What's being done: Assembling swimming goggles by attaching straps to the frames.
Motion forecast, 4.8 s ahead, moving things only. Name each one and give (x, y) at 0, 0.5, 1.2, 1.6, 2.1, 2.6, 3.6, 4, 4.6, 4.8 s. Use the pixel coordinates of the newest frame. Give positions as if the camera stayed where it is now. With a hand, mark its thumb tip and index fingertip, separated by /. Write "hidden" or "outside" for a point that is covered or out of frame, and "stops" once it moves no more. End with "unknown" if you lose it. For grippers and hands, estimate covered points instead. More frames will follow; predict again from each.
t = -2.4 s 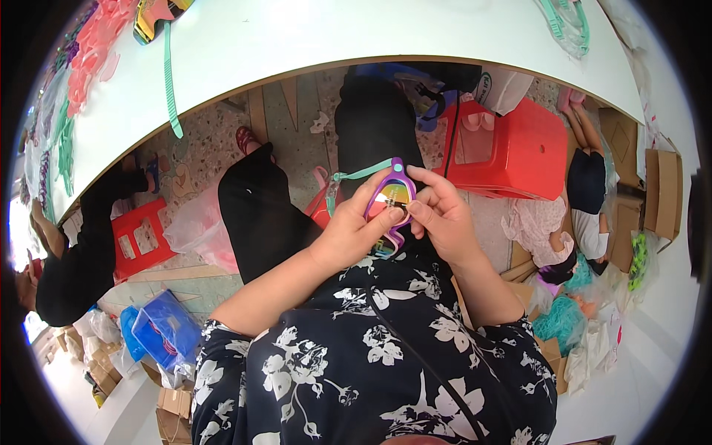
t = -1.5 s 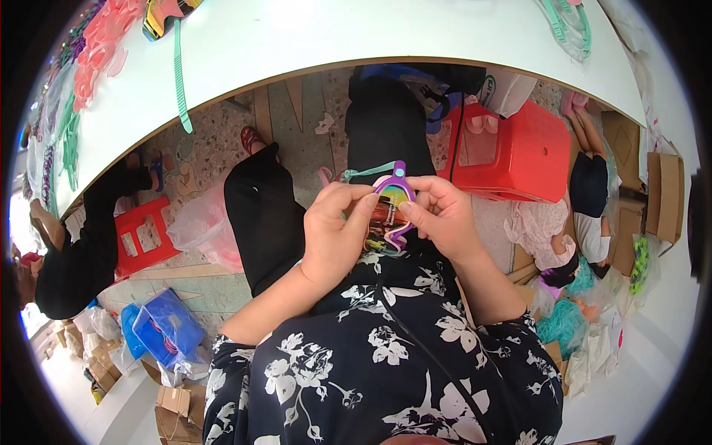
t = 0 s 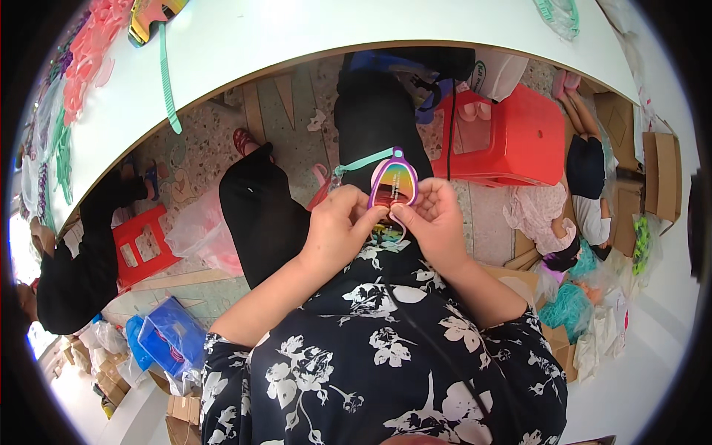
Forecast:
purple-framed goggles with mirrored lens and mint strap: (393, 200) (394, 202) (379, 190) (397, 200) (402, 206) (397, 209) (390, 199) (388, 196) (357, 206) (359, 206)
left hand: (381, 209)/(363, 207) (386, 200)/(374, 188) (345, 176)/(346, 163) (373, 186)/(378, 162) (397, 190)/(390, 190) (392, 192)/(387, 191) (376, 201)/(369, 200) (378, 208)/(361, 197) (353, 216)/(335, 181) (354, 214)/(334, 186)
right hand: (396, 209)/(413, 186) (415, 195)/(383, 170) (378, 226)/(402, 171) (406, 177)/(405, 164) (413, 202)/(404, 188) (406, 207)/(392, 195) (388, 215)/(397, 170) (383, 203)/(385, 159) (375, 229)/(379, 204) (375, 231)/(374, 213)

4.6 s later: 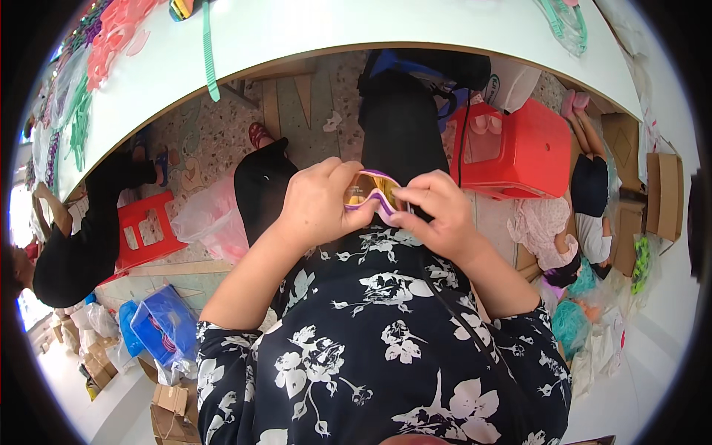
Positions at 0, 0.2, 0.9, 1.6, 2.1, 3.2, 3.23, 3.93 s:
purple-framed goggles with mirrored lens and mint strap: (378, 192) (379, 193) (383, 211) (386, 209) (385, 206) (383, 222) (383, 223) (388, 218)
left hand: (373, 203)/(359, 169) (374, 202)/(357, 174) (373, 226)/(363, 185) (373, 230)/(362, 200) (385, 217)/(372, 186) (374, 247)/(366, 200) (374, 248)/(366, 202) (378, 234)/(372, 195)
right hand: (394, 216)/(401, 191) (393, 220)/(395, 200) (392, 226)/(394, 190) (392, 224)/(394, 193) (392, 223)/(391, 186) (402, 242)/(394, 199) (403, 244)/(394, 200) (389, 227)/(399, 193)

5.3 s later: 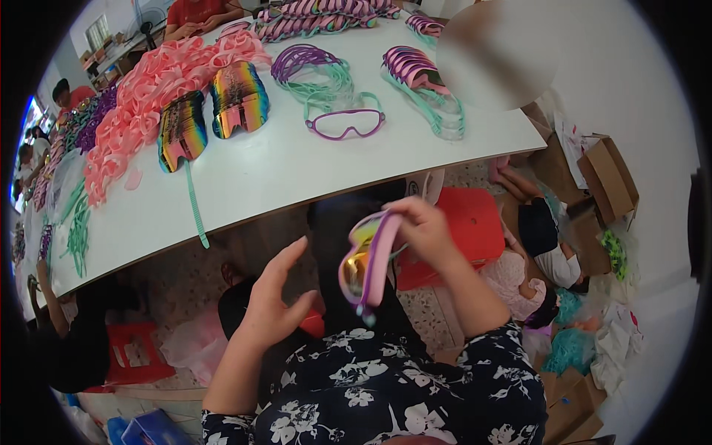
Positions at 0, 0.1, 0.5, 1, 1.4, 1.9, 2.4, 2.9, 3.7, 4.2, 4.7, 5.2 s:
purple-framed goggles with mirrored lens and mint strap: (369, 261) (404, 198) (437, 88) (428, 85) (415, 71) (423, 72) stops
rainbow mirrored lens: (238, 118) (238, 118) (238, 118) (238, 118) (238, 118) (238, 118) (241, 118) (233, 120) (231, 140) (227, 136) (221, 129) (214, 134)
bunch of pink silicone gaskets: hidden hidden hidden hidden hidden hidden hidden (89, 184) (102, 168) (115, 181) (131, 187) (134, 201)
left hand: (308, 293)/(303, 247) (304, 292)/(294, 253) (310, 300)/(304, 277) (315, 299)/(311, 281) (314, 302)/(309, 287) (315, 303)/(310, 287) (192, 284)/(189, 277) (121, 201)/(112, 197) (121, 165)/(102, 158) (118, 161)/(111, 163) (133, 183)/(117, 175) (121, 236)/(117, 227)
right hand: (393, 216)/(386, 206) (438, 167)/(434, 161) (460, 92)/(467, 97) (428, 88)/(452, 74) (397, 81)/(429, 60) (347, 67)/(351, 60) (253, 120)/(245, 101) (250, 120)/(240, 101) (245, 142)/(234, 119) (242, 140)/(230, 118) (233, 136)/(223, 114) (232, 145)/(224, 121)

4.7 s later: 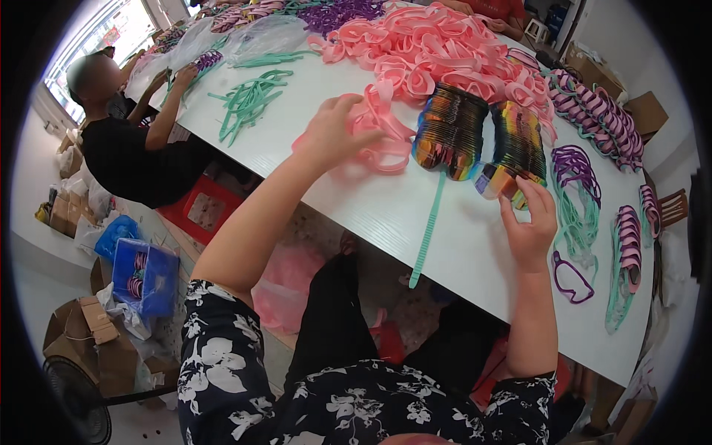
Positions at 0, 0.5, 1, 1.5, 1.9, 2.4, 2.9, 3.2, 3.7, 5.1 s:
rainbow mirrored lens: (503, 185) (508, 200) (461, 340) (427, 350) (425, 369) (407, 384) (408, 351) stops
pink silicone gasket: hidden (321, 131) (318, 128) (344, 294) (394, 332) (400, 362) (396, 339) (399, 342) (399, 346) (393, 359)
bunch of pink silicone gaskets: (367, 131) (358, 146) stops
left hand: (372, 129)/(356, 101) (310, 157)/(312, 145) (298, 159)/(300, 148) (327, 260)/(343, 268) (383, 316)/(392, 323) (395, 325)/(413, 343) (390, 327)/(397, 326) (395, 327)/(400, 332) (401, 333)/(404, 336) (397, 369)/(403, 337)
right hand: (505, 200)/(519, 179) (510, 225)/(530, 207) (462, 349)/(482, 337) (427, 363)/(440, 347) (429, 373)/(426, 355) (416, 393)/(415, 372) (411, 368)/(424, 352) (415, 366)/(429, 352) (415, 368)/(429, 356) (410, 371)/(423, 358)

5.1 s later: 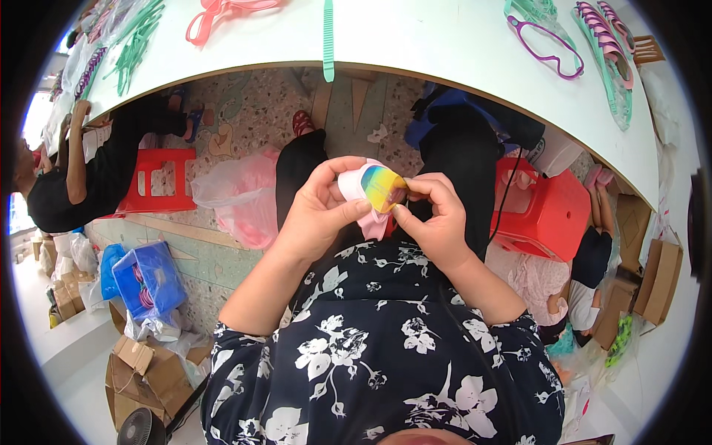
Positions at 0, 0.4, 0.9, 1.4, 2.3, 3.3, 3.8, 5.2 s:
rainbow mirrored lens: (385, 189) (377, 194) (379, 195) (367, 203) (375, 205) (371, 208) (371, 215) (364, 216)
pink silicone gasket: (365, 198) (360, 201) (360, 199) (356, 209) (363, 201) (357, 199) (353, 215) (370, 227)
left hand: (371, 204)/(363, 163) (367, 209)/(361, 167) (372, 214)/(365, 174) (371, 229)/(372, 184) (375, 229)/(374, 176) (375, 237)/(370, 179) (372, 245)/(371, 197) (358, 242)/(358, 191)
right hand: (397, 210)/(404, 185) (390, 216)/(394, 194) (391, 213)/(396, 196) (382, 223)/(384, 205) (386, 223)/(387, 208) (390, 225)/(391, 201) (391, 229)/(390, 207) (381, 248)/(380, 199)

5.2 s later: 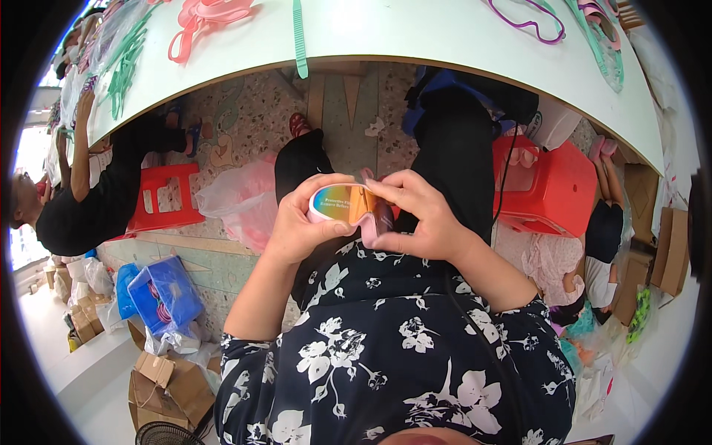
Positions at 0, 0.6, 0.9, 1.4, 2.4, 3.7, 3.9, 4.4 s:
rainbow mirrored lens: (356, 205) (351, 206) (352, 206) (371, 218) (374, 218) (368, 216) (368, 212) (369, 201)
left hand: (352, 232)/(348, 182) (343, 222)/(342, 179) (338, 228)/(343, 183) (370, 241)/(363, 185) (370, 235)/(361, 192) (362, 229)/(347, 191) (358, 223)/(345, 188) (354, 210)/(339, 183)
right hand: (377, 235)/(369, 186) (374, 244)/(368, 192) (372, 246)/(370, 201) (393, 250)/(380, 193) (395, 200)/(373, 186) (415, 205)/(399, 196) (425, 211)/(409, 200) (419, 206)/(406, 189)

